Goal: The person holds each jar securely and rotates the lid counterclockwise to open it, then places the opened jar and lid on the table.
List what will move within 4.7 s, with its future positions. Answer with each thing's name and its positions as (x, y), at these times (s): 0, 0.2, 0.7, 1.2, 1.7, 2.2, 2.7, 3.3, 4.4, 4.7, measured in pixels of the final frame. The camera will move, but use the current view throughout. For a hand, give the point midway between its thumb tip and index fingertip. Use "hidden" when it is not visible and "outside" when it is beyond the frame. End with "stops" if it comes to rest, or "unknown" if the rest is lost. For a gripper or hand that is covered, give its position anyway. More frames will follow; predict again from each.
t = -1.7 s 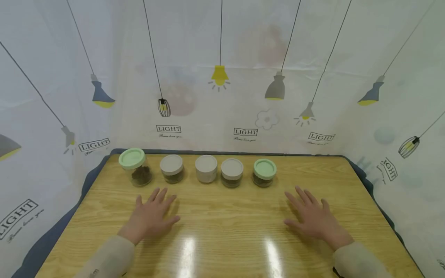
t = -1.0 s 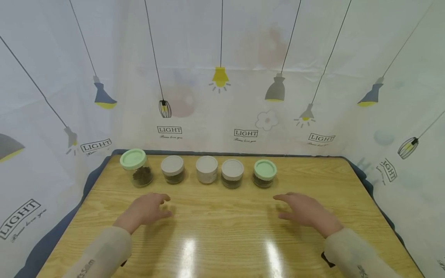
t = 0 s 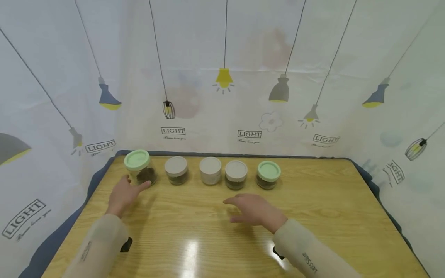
tall glass jar with dark contents: (144, 174) (144, 173) (144, 173) (144, 174) (145, 176) (149, 185) (176, 199) (195, 211) (213, 235) (214, 237)
mint green lid: (137, 159) (137, 159) (137, 160) (138, 160) (137, 162) (141, 168) (169, 181) (191, 192) (211, 204) (211, 206)
left hand: (145, 176) (145, 171) (144, 167) (146, 165) (147, 167) (150, 173) (177, 185) (197, 195) (217, 207) (219, 209)
right hand: (228, 208) (227, 208) (228, 207) (227, 208) (227, 210) (226, 211) (226, 212) (224, 200) (210, 202) (212, 204)

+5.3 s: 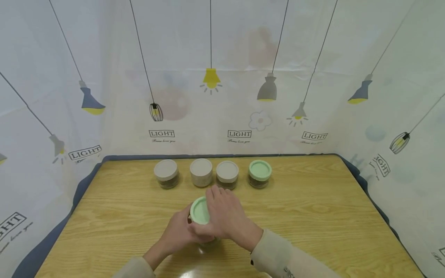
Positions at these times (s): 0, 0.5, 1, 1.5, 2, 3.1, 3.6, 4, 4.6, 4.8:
right hand: (202, 209) (202, 209) (203, 213) (201, 212) (200, 210) (199, 215) (198, 208) (197, 209) (200, 219) (194, 211)

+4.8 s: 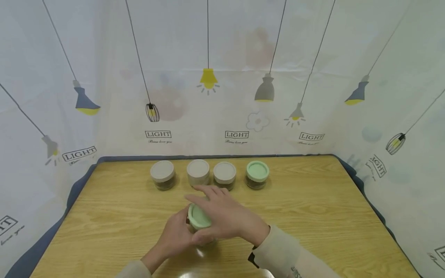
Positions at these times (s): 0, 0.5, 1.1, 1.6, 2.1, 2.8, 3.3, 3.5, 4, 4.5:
right hand: (191, 213) (197, 207) (200, 213) (195, 199) (199, 209) (195, 221) (194, 203) (196, 210) (198, 212) (198, 214)

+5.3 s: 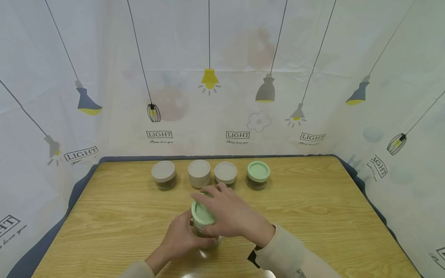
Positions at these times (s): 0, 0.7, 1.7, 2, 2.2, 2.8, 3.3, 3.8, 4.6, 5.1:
tall glass jar with dark contents: (204, 236) (193, 220) (162, 210) (156, 209) (154, 209) (149, 207) (147, 207) (148, 208) (145, 207) (143, 207)
mint green lid: (203, 212) (206, 210) (198, 236) (189, 245) (180, 249) (164, 263) (145, 268) (138, 269) (141, 266) (141, 266)
left hand: (213, 220) (203, 212) (169, 204) (163, 203) (160, 202) (157, 201) (155, 200) (156, 200) (153, 201) (151, 200)
right hand: (199, 208) (202, 206) (195, 232) (183, 242) (174, 246) (162, 256) (145, 262) (144, 262) (174, 235) (188, 222)

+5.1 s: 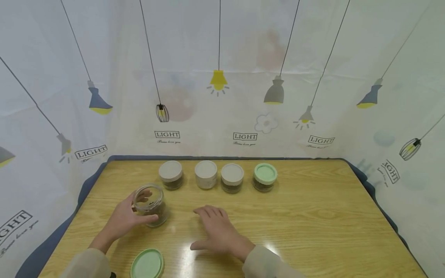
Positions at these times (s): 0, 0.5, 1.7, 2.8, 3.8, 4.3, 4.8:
small glass jar with gray lid: (171, 175) (171, 175) (171, 175) (181, 178) (181, 181) (178, 167) (178, 169)
left hand: (158, 199) (157, 201) (178, 166) (187, 165) (179, 165) stops
right hand: (195, 223) (198, 222) (217, 211) (235, 209) stops

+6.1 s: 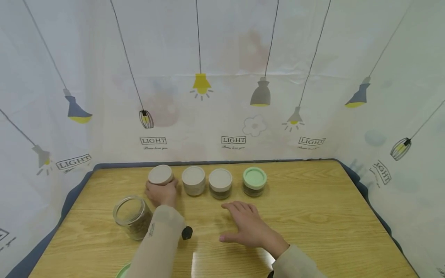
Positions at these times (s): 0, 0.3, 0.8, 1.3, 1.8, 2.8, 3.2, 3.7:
small glass jar with gray lid: (161, 178) (161, 177) (163, 169) (170, 166) (183, 169) (191, 185) (196, 197) (203, 210)
left hand: (167, 178) (166, 175) (168, 168) (175, 164) (187, 166) (195, 183) (201, 192) (207, 207)

